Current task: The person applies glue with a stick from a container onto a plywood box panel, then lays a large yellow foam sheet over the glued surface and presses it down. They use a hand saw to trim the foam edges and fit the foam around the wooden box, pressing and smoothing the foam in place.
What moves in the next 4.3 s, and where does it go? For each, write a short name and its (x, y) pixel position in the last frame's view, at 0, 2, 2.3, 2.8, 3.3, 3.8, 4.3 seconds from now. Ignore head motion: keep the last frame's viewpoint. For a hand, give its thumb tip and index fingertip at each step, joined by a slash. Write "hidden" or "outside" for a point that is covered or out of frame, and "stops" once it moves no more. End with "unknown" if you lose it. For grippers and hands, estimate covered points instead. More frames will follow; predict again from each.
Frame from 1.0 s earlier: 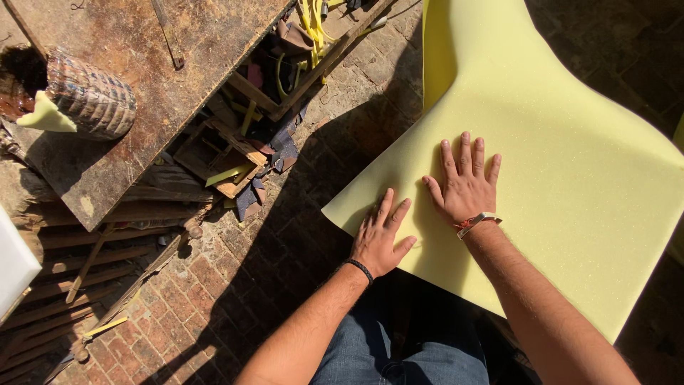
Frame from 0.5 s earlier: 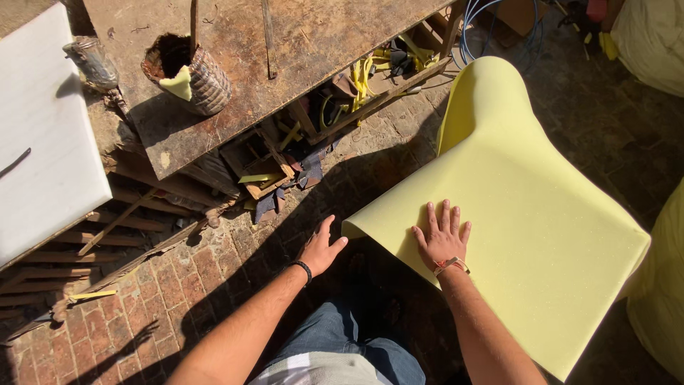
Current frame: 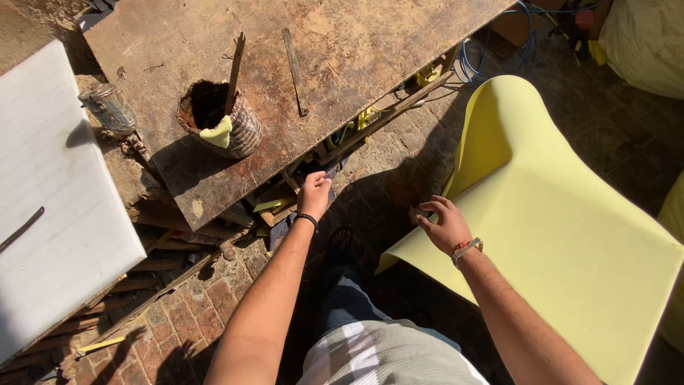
metal hacksaw blade: (294, 72) (295, 92) (401, 187) (468, 327) (468, 378) (463, 334) (479, 311)
large yellow foam sheet: (513, 171) (513, 171) (513, 171) (513, 171) (516, 222) (509, 224) (513, 207)
left hand: (332, 173)/(324, 167) (304, 133)/(303, 131) (376, 234)/(381, 230) (407, 308)/(432, 286) (418, 278)/(429, 279) (418, 276)/(423, 281) (414, 285)/(413, 287)
right hand: (417, 217)/(421, 206) (317, 268)/(342, 297) (392, 252)/(410, 253) (449, 371)/(457, 366) outside (461, 356)/(459, 348) (491, 340)/(487, 336)

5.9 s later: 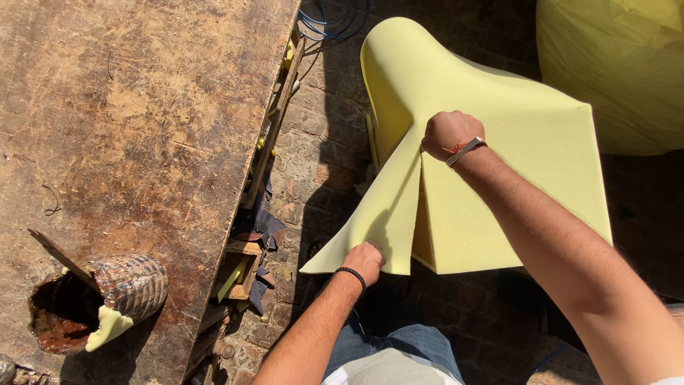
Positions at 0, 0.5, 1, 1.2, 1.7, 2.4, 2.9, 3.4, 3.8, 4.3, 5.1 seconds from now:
metal hacksaw blade: (432, 155) (421, 124) (433, 131) (443, 136) (447, 144) (417, 169) (408, 161) (421, 165) (447, 162) (482, 158) (541, 146)
large yellow foam sheet: (404, 112) (396, 101) (387, 115) (384, 110) (445, 75) (465, 92) (447, 99) (448, 98) (455, 95) (459, 102) (459, 104)
left hand: (367, 266)/(374, 264) (345, 259)/(358, 260) (279, 158)/(279, 149) (276, 95)/(273, 82) outside (386, 181)/(417, 148) (396, 152)/(421, 148) (398, 150)/(422, 149) (392, 156)/(416, 151) (381, 154)/(406, 153) (378, 148)/(405, 147)
right hand: (435, 139)/(434, 143) (434, 113)/(432, 117) (456, 126)/(446, 131) (484, 144)/(471, 146) (479, 168)/(464, 166) (421, 189)/(412, 192) (403, 181)/(396, 179) (427, 171)/(420, 175) (469, 177)/(453, 179) (509, 171)/(491, 173) (560, 151)/(549, 154)

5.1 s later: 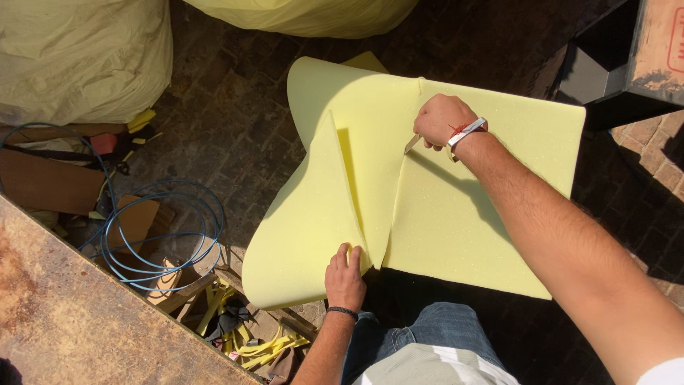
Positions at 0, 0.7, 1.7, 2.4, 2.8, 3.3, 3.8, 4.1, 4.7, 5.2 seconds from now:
metal hacksaw blade: (413, 142) (422, 89) (365, 143) (86, 330) outside outside (434, 203) (609, 105) (544, 116) (398, 110)
large yellow foam sheet: (331, 187) (336, 186) (252, 169) outside outside outside stops
foam-covered plywood box: (481, 192) (481, 192) (481, 192) (481, 192) (481, 192) (481, 192) (481, 192) (481, 192) (475, 156) (501, 142)
left hand: (348, 273)/(356, 247) (348, 274)/(356, 252) (164, 141)/(147, 133) unknown
right hand: (425, 128)/(423, 137) (443, 65)/(438, 80) (412, 143)/(399, 145) (178, 303)/(163, 303) outside outside (458, 270)/(462, 273) (573, 167)/(558, 167) (500, 169)/(502, 179) (430, 174)/(433, 170)

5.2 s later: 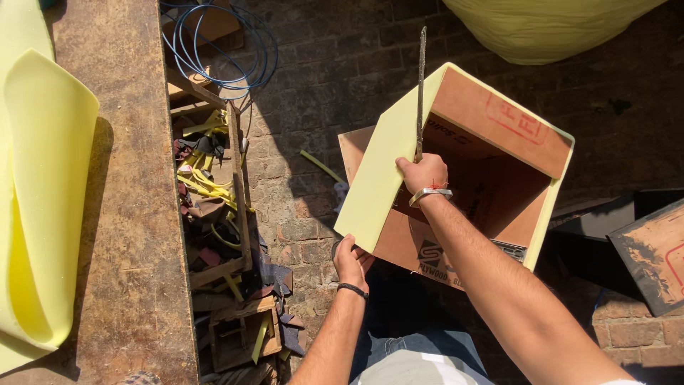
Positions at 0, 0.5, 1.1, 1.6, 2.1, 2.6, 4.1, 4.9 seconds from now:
metal hacksaw blade: (420, 96) (368, 137) (388, 79) (384, 75) (377, 75) (364, 137) (349, 224) (354, 224)
foam-covered plywood box: (454, 176) (403, 192) (410, 185) (415, 172) (409, 171) (404, 173) (405, 178) (405, 178)
left hand: (348, 237)/(353, 233) (320, 233)/(330, 241) (366, 109)/(343, 100) (363, 112)/(364, 90) (341, 154)/(332, 142) (340, 152)/(332, 145) (319, 224)/(321, 227) (322, 224)/(322, 225)
right hand: (398, 161)/(404, 165) (400, 177)/(395, 188) (424, 127)/(417, 131) (419, 122)/(412, 126) (416, 121)/(410, 124) (413, 153)/(411, 148) (388, 232)/(382, 223) (400, 235)/(391, 227)

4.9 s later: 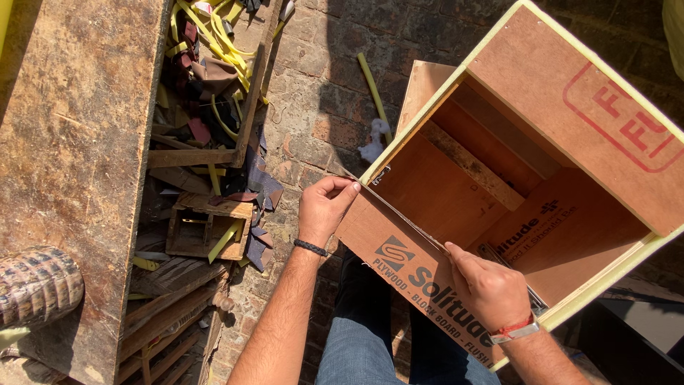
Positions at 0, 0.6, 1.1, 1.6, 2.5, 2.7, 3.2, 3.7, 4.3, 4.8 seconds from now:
metal hacksaw blade: (398, 213) (507, 128) (492, 115) (471, 128) (408, 179) (415, 202) (468, 216) (637, 242) (635, 229) (533, 315)
foam-covered plywood box: (508, 192) (508, 192) (508, 192) (508, 192) (508, 192) (508, 192) (508, 192) (508, 192) (486, 199) (490, 178)
thin yellow foam strip: hidden hidden hidden (450, 78) (422, 111) (414, 114) (382, 97) hidden hidden hidden
left hand: (354, 187)/(353, 187) (449, 91)/(433, 80) (447, 83)/(439, 84) (449, 83)/(441, 83) (455, 70)/(447, 68) (455, 64)/(446, 62) (339, 42)/(329, 30) (502, 272)/(499, 261) (498, 252)/(476, 256) (471, 218)/(462, 210)
right hand: (453, 261)/(448, 245) (551, 200)/(554, 184) (546, 183)/(547, 168) (517, 188)/(512, 180) (440, 206)/(433, 212) (457, 231)/(450, 233) (527, 270)/(517, 266) outside outside outside/(584, 374)

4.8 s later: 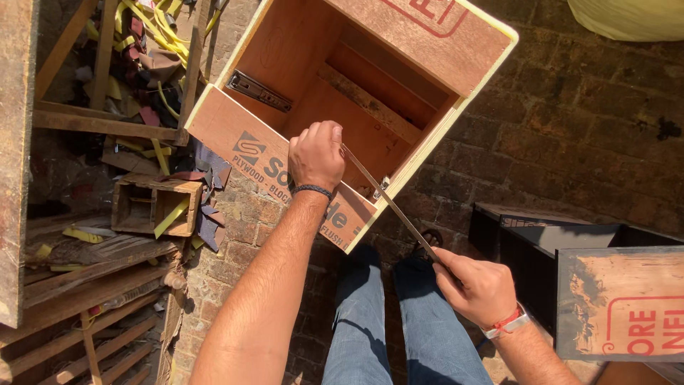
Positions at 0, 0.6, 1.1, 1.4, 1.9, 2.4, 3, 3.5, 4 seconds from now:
metal hacksaw blade: (390, 203) (385, 211) (373, 200) (486, 140) (499, 121) (476, 108) (463, 135) (444, 168) (415, 188)
thin yellow foam strip: (424, 152) (424, 152) (424, 152) (424, 152) (469, 111) (472, 111) (466, 138) (446, 141) (423, 147)
left hand: (333, 124)/(332, 123) (327, 119)/(317, 110) (328, 119)/(313, 108) (334, 124)/(325, 117) (462, 115)/(447, 109) (454, 113)/(448, 119) (449, 115)/(442, 120) (431, 99)/(423, 108) (406, 84)/(403, 92)
right hand: (436, 267)/(433, 249) (440, 265)/(432, 247) (411, 231)/(404, 218) (537, 204)/(538, 194) (573, 171)/(570, 155) (543, 153)/(541, 142) (521, 179)/(519, 169) (480, 198)/(476, 190) (448, 220)/(444, 211)

